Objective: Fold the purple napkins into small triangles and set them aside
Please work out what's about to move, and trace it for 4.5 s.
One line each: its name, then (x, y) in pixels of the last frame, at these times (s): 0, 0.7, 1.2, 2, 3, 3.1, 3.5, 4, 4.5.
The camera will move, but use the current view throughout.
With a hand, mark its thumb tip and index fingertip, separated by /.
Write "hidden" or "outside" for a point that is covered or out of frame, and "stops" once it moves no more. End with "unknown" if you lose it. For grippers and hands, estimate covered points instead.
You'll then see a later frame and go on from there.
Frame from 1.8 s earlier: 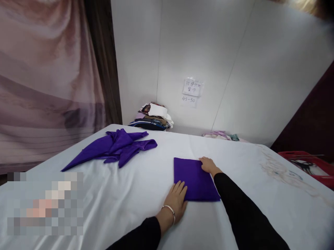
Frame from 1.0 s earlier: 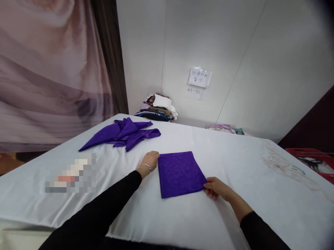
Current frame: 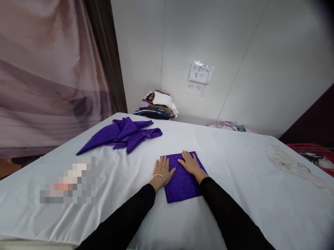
folded purple napkin: (183, 178) (186, 178) (183, 175) (187, 174) (185, 171) (185, 171) (178, 172) (174, 171) (172, 177)
left hand: (175, 167)/(168, 159) (192, 162)/(184, 153) (171, 166)/(162, 157) (168, 163)/(168, 156) (175, 194)/(183, 193) (173, 191)/(179, 192) (154, 177)/(160, 177) (177, 191)/(182, 189) (168, 193)/(171, 189)
right hand: (178, 160)/(181, 153) (189, 157)/(192, 151) (188, 157)/(192, 151) (156, 204)/(161, 181) (219, 188)/(214, 177) (218, 191)/(212, 177) (206, 202)/(196, 183) (196, 202)/(189, 185) (184, 187)/(183, 189)

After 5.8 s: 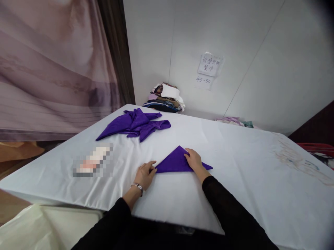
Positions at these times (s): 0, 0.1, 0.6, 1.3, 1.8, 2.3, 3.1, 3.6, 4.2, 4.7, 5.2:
left hand: (155, 169)/(157, 163) (154, 168)/(157, 163) (154, 172)/(154, 172) (154, 169)/(155, 173) (178, 162)/(179, 156) (184, 161)/(181, 153) (184, 161)/(182, 152) (183, 161)/(182, 153) (183, 162)/(182, 153) (160, 169)/(158, 160) (154, 175)/(154, 172)
right hand: (186, 154)/(184, 149) (186, 154)/(184, 149) (186, 154)/(185, 149) (186, 154)/(185, 149) (186, 153)/(185, 148) (192, 155)/(192, 150) (211, 160)/(210, 154) (186, 163)/(188, 153) (180, 162)/(181, 152) (178, 159)/(180, 150) (178, 158)/(180, 150)

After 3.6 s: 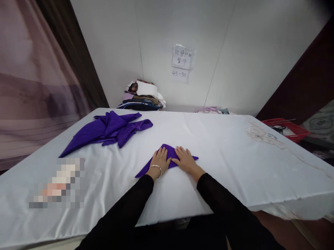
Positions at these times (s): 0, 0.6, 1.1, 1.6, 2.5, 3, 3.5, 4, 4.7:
left hand: (170, 158)/(168, 150) (170, 159)/(168, 150) (146, 172)/(143, 163) (141, 180)/(140, 177) (142, 178)/(141, 179) stops
right hand: (172, 159)/(174, 149) (166, 160)/(166, 149) (164, 157)/(165, 148) (164, 157)/(165, 148) (164, 157)/(165, 147) (165, 154)/(166, 146) (167, 146)/(167, 148) stops

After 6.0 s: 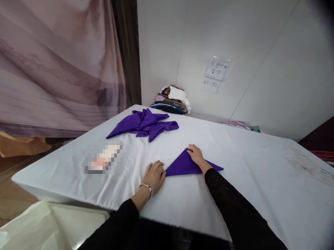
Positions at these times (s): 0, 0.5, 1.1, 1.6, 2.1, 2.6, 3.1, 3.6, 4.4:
folded purple napkin: (188, 165) (187, 165) (191, 164) (191, 163) (192, 162) (191, 163) (191, 164) (192, 165) (200, 181)
left hand: (164, 172)/(164, 176) (163, 172)/(163, 176) (191, 166)/(190, 157) (192, 166)/(188, 156) (192, 166)/(187, 156) (188, 166)/(185, 156) (161, 163)/(159, 156) (176, 173)/(176, 164) (193, 177)/(195, 177)
right hand: (188, 151)/(187, 151) (188, 150)/(188, 146) (188, 149)/(189, 146) (194, 149)/(195, 146) (206, 152)/(205, 148) (198, 165)/(197, 155) unknown

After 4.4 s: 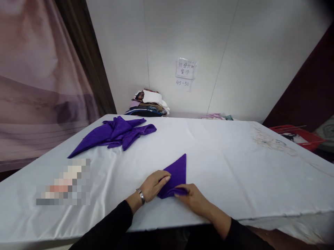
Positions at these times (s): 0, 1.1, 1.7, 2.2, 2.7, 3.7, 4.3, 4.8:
folded purple napkin: (176, 177) (176, 172) (177, 171) (177, 171) (177, 171) (170, 168) (169, 167) (173, 166)
left hand: (168, 175)/(172, 175) (165, 171)/(166, 165) (162, 171)/(163, 163) (162, 170)/(163, 163) (163, 172)/(164, 164) (155, 165)/(161, 164) (150, 185)/(151, 188) (154, 201)/(153, 195)
right hand: (176, 193)/(171, 191) (183, 159)/(183, 158) (184, 156)/(184, 151) (184, 156)/(185, 150) (185, 156)/(185, 148) (192, 152)/(193, 145) (175, 168)/(170, 165) (168, 185)/(154, 185)

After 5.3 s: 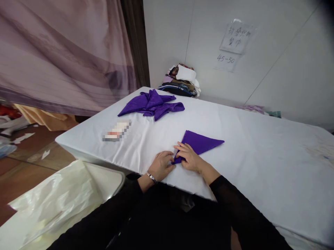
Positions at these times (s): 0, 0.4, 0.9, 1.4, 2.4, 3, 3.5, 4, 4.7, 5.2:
left hand: (174, 166)/(175, 163) (174, 165)/(175, 163) (174, 164)/(174, 163) (173, 164)/(173, 163) (171, 161)/(173, 162) (171, 162)/(176, 161) (177, 157)/(174, 161) stops
right hand: (184, 162)/(175, 160) (181, 161)/(177, 161) (180, 159)/(176, 160) (177, 159)/(177, 159) (176, 157)/(176, 158) (176, 156)/(178, 155) (188, 144)/(181, 142) (186, 146)/(180, 145) (187, 146)/(183, 146) (188, 144)/(185, 145)

